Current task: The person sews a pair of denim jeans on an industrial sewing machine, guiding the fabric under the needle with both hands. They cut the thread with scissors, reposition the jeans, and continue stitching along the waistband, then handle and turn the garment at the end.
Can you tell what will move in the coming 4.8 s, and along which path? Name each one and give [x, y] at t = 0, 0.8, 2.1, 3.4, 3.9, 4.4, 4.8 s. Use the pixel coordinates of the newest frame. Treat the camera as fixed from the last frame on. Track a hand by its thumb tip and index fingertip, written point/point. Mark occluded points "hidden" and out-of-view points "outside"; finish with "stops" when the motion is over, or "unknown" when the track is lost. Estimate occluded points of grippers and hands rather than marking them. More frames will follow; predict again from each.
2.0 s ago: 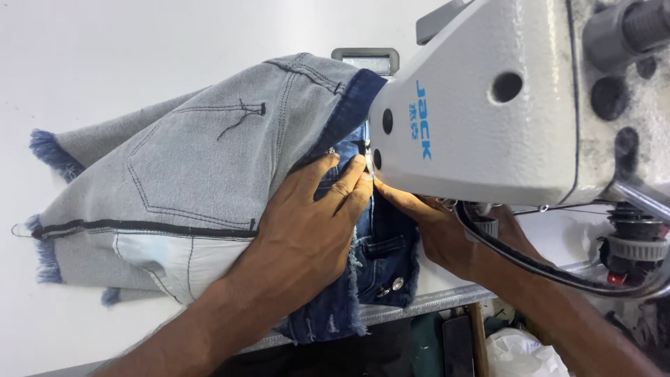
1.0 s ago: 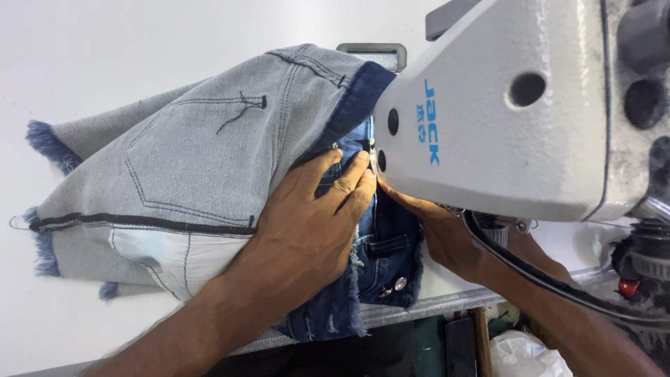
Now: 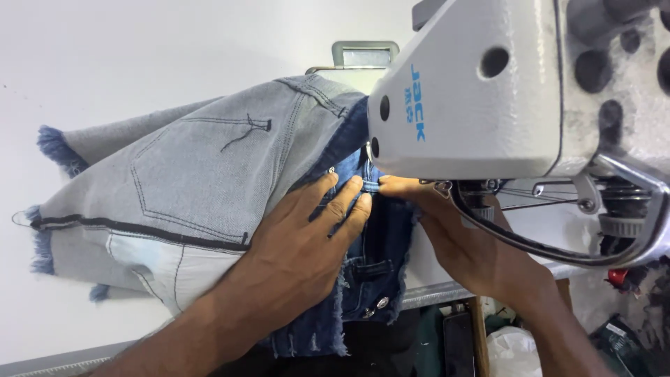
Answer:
inside-out denim shorts: [232, 201] [229, 201] [218, 187] [216, 188] [211, 182] stops
left hand: [339, 245]/[365, 199] [337, 245]/[366, 198] [337, 235]/[363, 184] [342, 234]/[365, 188] [336, 233]/[347, 198] [334, 232]/[355, 192] [332, 232]/[353, 192]
right hand: [428, 229]/[408, 193] [408, 186]/[389, 160] [429, 163]/[440, 150] [401, 183]/[401, 161] [617, 239]/[639, 232] unknown

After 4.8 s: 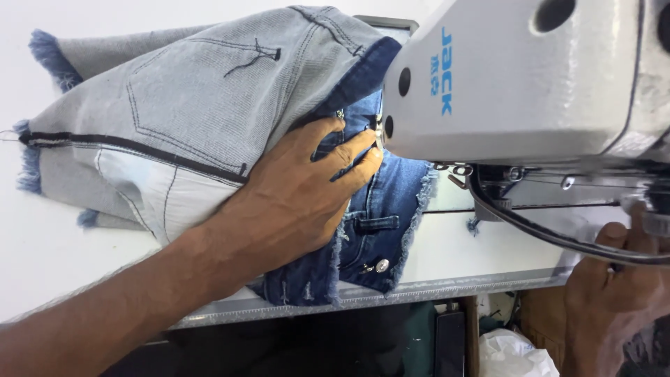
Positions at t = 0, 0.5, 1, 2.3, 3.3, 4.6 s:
left hand: [349, 197]/[376, 159] [344, 211]/[370, 167] [359, 227]/[380, 181] [367, 216]/[375, 173] [368, 218]/[377, 173] [364, 227]/[372, 184]
right hand: [618, 235]/[625, 225] [375, 245]/[370, 208] [366, 266]/[371, 224] [411, 204]/[389, 147] [423, 200]/[392, 148] [428, 210]/[394, 159]

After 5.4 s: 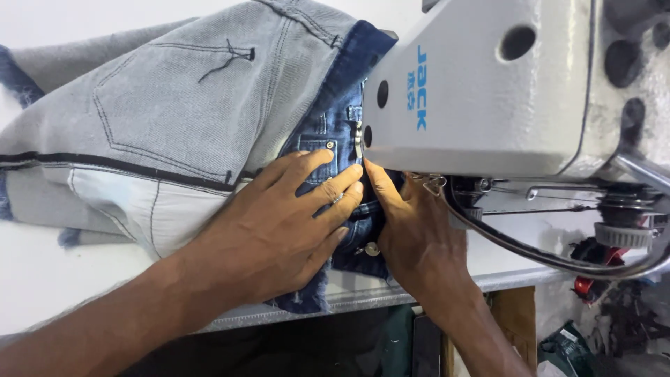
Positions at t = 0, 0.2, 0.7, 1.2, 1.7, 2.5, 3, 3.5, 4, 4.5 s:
inside-out denim shorts: [209, 140] [204, 136] [208, 132] [213, 114] [211, 115] [195, 101] [199, 93] [201, 86] [213, 241] [183, 314]
left hand: [341, 235]/[356, 193] [340, 233]/[355, 191] [342, 229]/[356, 189] [342, 219]/[361, 183] [337, 222]/[351, 188] [325, 214]/[344, 183] [323, 211]/[340, 180] [322, 205]/[336, 180] [332, 310]/[331, 269] [301, 236]/[265, 152]
right hand: [394, 220]/[370, 158] [394, 216]/[371, 159] [402, 214]/[371, 170] [400, 222]/[378, 177] [400, 219]/[372, 175] [468, 190]/[384, 183] [399, 227]/[372, 185] [393, 225]/[378, 196] [397, 259]/[368, 230] [327, 294]/[381, 233]

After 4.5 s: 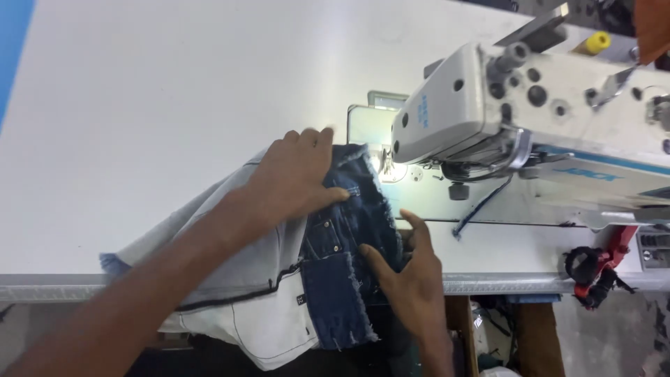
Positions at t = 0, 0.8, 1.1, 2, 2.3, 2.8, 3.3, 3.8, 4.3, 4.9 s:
inside-out denim shorts: [267, 251] outside outside outside [148, 320] [246, 189] [238, 176] [231, 178] [245, 159] [265, 127]
left hand: [350, 195]/[330, 142] outside outside outside [117, 246]/[128, 221] [331, 213]/[346, 191] [334, 209]/[356, 190] [356, 200]/[355, 189] [369, 162]/[367, 154] [380, 132]/[378, 122]
right hand: [366, 250]/[403, 209] outside outside outside [318, 338]/[324, 305] [341, 275]/[353, 239] [347, 254]/[347, 214] [360, 258]/[356, 221] [388, 224]/[372, 190] [413, 197]/[404, 167]

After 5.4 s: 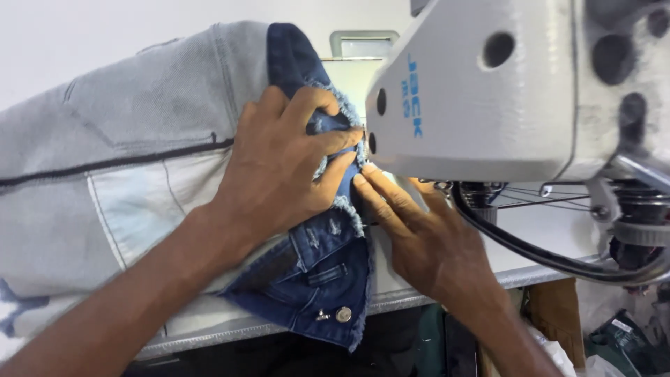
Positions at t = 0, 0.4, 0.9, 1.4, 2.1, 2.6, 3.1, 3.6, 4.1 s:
inside-out denim shorts: [178, 176] [180, 156] [186, 144] [182, 152] [169, 176] [172, 167] [180, 160] stops
left hand: [343, 164]/[352, 138] [344, 132]/[351, 119] [343, 140]/[351, 121] [339, 157]/[346, 126] [313, 187]/[331, 125] [326, 178]/[329, 133] [330, 170]/[344, 132] [341, 195]/[344, 140] [336, 197]/[345, 146]
right hand: [398, 230]/[359, 185] [403, 218]/[371, 167] [407, 220]/[370, 174] [409, 218]/[372, 168] [396, 229]/[351, 201] [420, 216]/[357, 183] [421, 211]/[389, 178] [413, 222]/[379, 182] [410, 221]/[380, 188]

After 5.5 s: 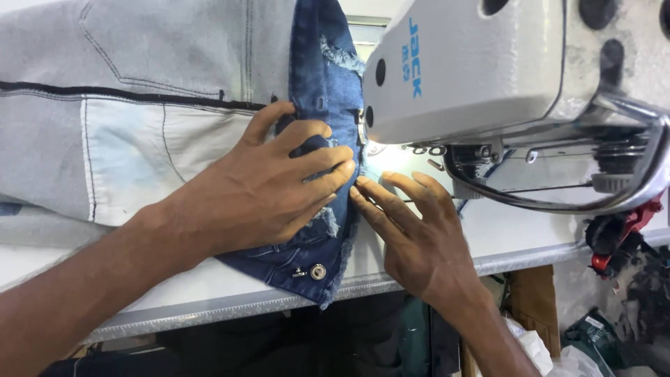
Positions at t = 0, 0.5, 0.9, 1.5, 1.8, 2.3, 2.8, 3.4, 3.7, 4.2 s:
inside-out denim shorts: [178, 126] [181, 138] [182, 136] [182, 137] [195, 142] [232, 136] [244, 127] [221, 122] [229, 122] [183, 124]
left hand: [328, 205]/[342, 181] [330, 210]/[341, 184] [328, 210]/[351, 176] [339, 217]/[353, 180] [356, 279]/[350, 196] [291, 143]/[297, 158] [337, 224]/[347, 203] [358, 183]/[348, 167] [361, 192]/[354, 168] [346, 198]/[353, 153]
right hand: [397, 223]/[354, 194] [428, 203]/[366, 173] [416, 181]/[370, 162] [424, 192]/[373, 162] [417, 205]/[398, 171] [417, 212]/[382, 172] [444, 212]/[406, 167] [469, 195]/[451, 150] [487, 199]/[471, 153] [416, 183]/[404, 154]

